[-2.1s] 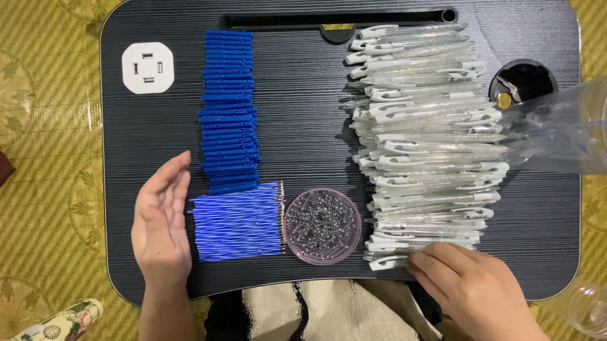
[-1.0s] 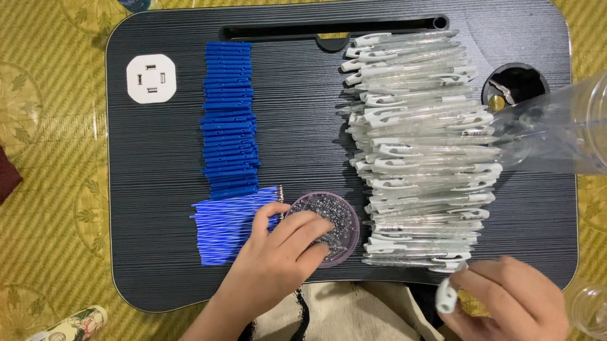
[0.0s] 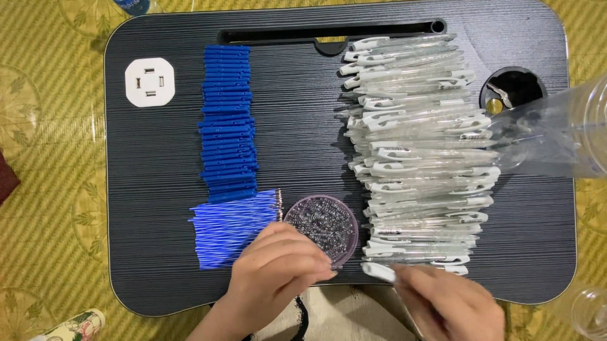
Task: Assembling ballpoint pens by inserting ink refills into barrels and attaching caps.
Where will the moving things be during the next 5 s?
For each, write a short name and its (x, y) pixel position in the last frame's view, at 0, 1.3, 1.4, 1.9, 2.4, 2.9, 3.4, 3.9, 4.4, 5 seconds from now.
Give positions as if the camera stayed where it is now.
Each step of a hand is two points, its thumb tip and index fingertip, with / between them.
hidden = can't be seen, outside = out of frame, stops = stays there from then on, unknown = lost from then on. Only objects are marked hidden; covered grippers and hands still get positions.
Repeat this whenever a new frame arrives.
clear pen barrel with white clip: (408, 279) (383, 284) (382, 287) (397, 285) (394, 281) (390, 240) (369, 252) (382, 264) (383, 263) (371, 253)
thin blue ink refill: hidden hidden hidden (237, 202) (235, 202) (279, 237) (293, 255) (378, 267) (378, 265) (365, 254)
dark blue pen plunger cap: hidden hidden hidden hidden hidden hidden hidden (234, 196) (234, 196) (296, 251)
left hand: (327, 274)/(325, 273) (337, 315)/(336, 260) (304, 287)/(296, 247) (198, 214)/(200, 203) (190, 211)/(189, 207) (230, 239)/(225, 235) (261, 260)/(255, 257) (213, 214)/(207, 208) (221, 210)/(215, 200) (269, 266)/(272, 257)
right hand: (398, 291)/(402, 274) (367, 290)/(368, 274) (371, 291)/(372, 276) (391, 295)/(386, 274) (383, 290)/(385, 270) (380, 248)/(385, 237) (354, 261)/(359, 247) (369, 276)/(370, 254) (371, 275)/(371, 251) (360, 261)/(362, 245)

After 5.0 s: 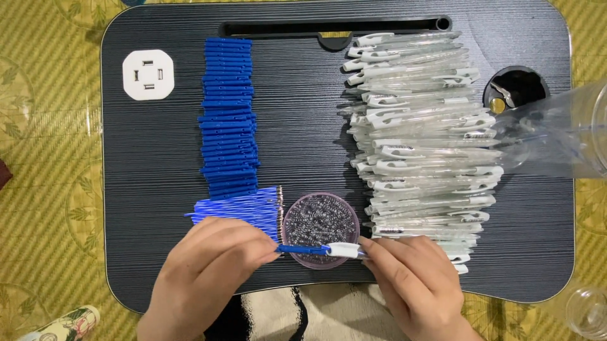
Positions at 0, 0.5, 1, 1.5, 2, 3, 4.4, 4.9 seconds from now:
clear pen barrel with white clip: (375, 252) (375, 254) (368, 260) (363, 283) (366, 282) (369, 282) (528, 159) (528, 159)
dark blue pen plunger cap: (300, 250) (295, 251) (305, 262) (322, 286) (329, 286) (326, 284) hidden hidden
left hand: (272, 265)/(275, 256) (261, 261)/(265, 259) (276, 285)/(283, 270) (322, 304)/(302, 294) (320, 301)/(320, 286) (340, 299)/(317, 289) (263, 278)/(283, 251) (268, 268)/(281, 246)
right hand: (363, 260)/(366, 244) (363, 261)/(364, 245) (356, 270)/(356, 251) (353, 291)/(348, 269) (359, 289)/(355, 270) (364, 291)/(366, 279) unknown

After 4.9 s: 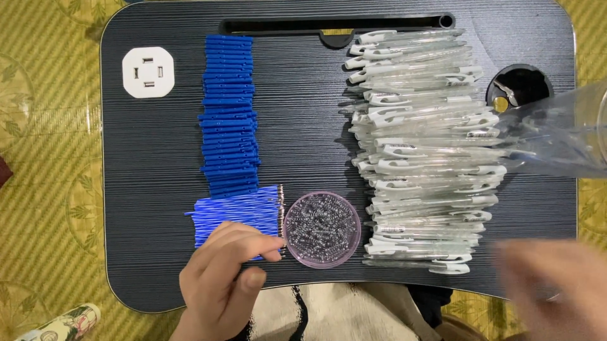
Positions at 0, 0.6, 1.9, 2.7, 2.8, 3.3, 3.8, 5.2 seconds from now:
clear pen barrel with white clip: (417, 265) (416, 273) (410, 253) (452, 266) (452, 265) (454, 263) (452, 259) (427, 236)
thin blue ink refill: hidden hidden hidden hidden hidden (237, 205) (239, 202) (291, 240)
small metal spring: hidden hidden (335, 255) (442, 307) (441, 305) (446, 303) (439, 297) (351, 234)
left hand: (269, 265)/(282, 244) (314, 244)/(318, 237) (332, 266)/(328, 257) (195, 218)/(200, 201) (198, 219)/(202, 202) (203, 215)/(204, 204) (203, 216)/(203, 210) (256, 266)/(266, 246)
right hand: (491, 282)/(474, 257) (410, 285)/(411, 267) (427, 255)/(428, 245) (463, 239)/(451, 238) (463, 238)/(451, 238) (465, 236)/(453, 236) (465, 234)/(451, 234) (456, 238)/(447, 234)

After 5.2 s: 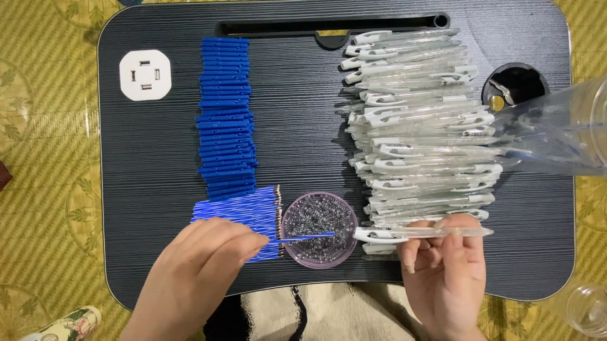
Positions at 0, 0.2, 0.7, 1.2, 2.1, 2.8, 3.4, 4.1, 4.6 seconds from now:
clear pen barrel with white clip: (423, 233) (419, 233) (381, 250) (404, 247) (391, 241) (359, 271) (344, 281) (578, 233) (514, 122)
thin blue ink refill: (289, 240) (289, 240) (326, 258) (410, 243) (406, 239) (373, 272) (358, 282) hidden hidden
dark blue pen plunger cap: hidden hidden hidden (230, 194) (276, 230) (281, 264) (285, 276) hidden hidden
left hand: (254, 266)/(264, 246) (256, 260)/(266, 250) (277, 290)/(284, 264) (216, 210)/(211, 193) (244, 238)/(247, 234) (277, 272)/(266, 261) (288, 286)/(282, 274) (277, 297)/(270, 245) (258, 276)/(257, 240)
right hand: (453, 235)/(444, 231) (446, 235)/(441, 231) (407, 245)/(403, 241) (431, 235)/(420, 233) (421, 239)/(416, 235) (380, 284)/(382, 267) (372, 296)/(368, 284) (542, 263)/(511, 251) unknown

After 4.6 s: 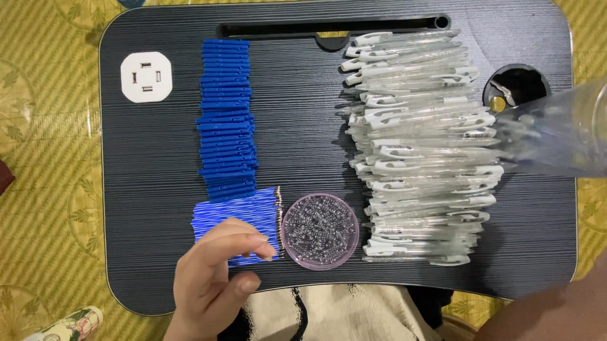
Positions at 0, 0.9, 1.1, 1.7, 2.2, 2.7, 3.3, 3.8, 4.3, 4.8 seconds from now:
clear pen barrel with white clip: (416, 260) (421, 274) (435, 285) (444, 267) (428, 243) (415, 241) (407, 243) (419, 243) (459, 261) (451, 258)
small metal spring: hidden hidden hidden hidden hidden (338, 245) (336, 245) (352, 250) hidden hidden
left hand: (261, 278)/(260, 243) (322, 236)/(322, 231) (320, 237)/(321, 230) (326, 241)/(324, 238) (326, 250)/(331, 246) (324, 250)/(328, 246) (330, 254)/(333, 240) (319, 245)/(320, 226) (252, 221)/(247, 207) (254, 225)/(250, 218)

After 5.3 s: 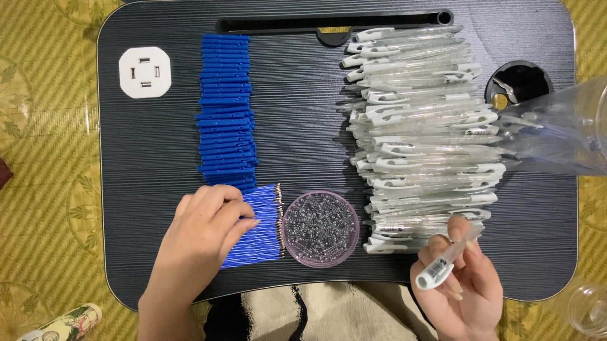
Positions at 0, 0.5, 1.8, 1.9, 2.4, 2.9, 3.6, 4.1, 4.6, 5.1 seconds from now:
clear pen barrel with white clip: (450, 257) (441, 253) (425, 243) (423, 244) (395, 267) (412, 260) (396, 252) (380, 273) (375, 270) (371, 278)
thin blue ink refill: (239, 217) (253, 224) (289, 242) (298, 248) (309, 280) (417, 256) (407, 252) (392, 273) (382, 271) (378, 278)
dark blue pen plunger cap: hidden hidden hidden hidden hidden hidden (300, 242) (296, 265) (304, 266) (306, 273)
left hand: (254, 224)/(250, 217) (250, 218)/(251, 214) (275, 251)/(277, 245) (281, 256)/(280, 248) (270, 300)/(265, 260) (228, 181)/(222, 169) (279, 255)/(285, 239) (285, 276)/(270, 258) (291, 274)/(287, 260) (310, 286)/(308, 265)
right hand: (469, 249)/(460, 239) (462, 247)/(454, 239) (445, 245)/(440, 238) (441, 245)/(437, 239) (412, 264)/(412, 259) (436, 254)/(429, 244) (414, 256)/(414, 245) (398, 280)/(399, 262) (417, 260)/(394, 285) (390, 284)/(382, 287)

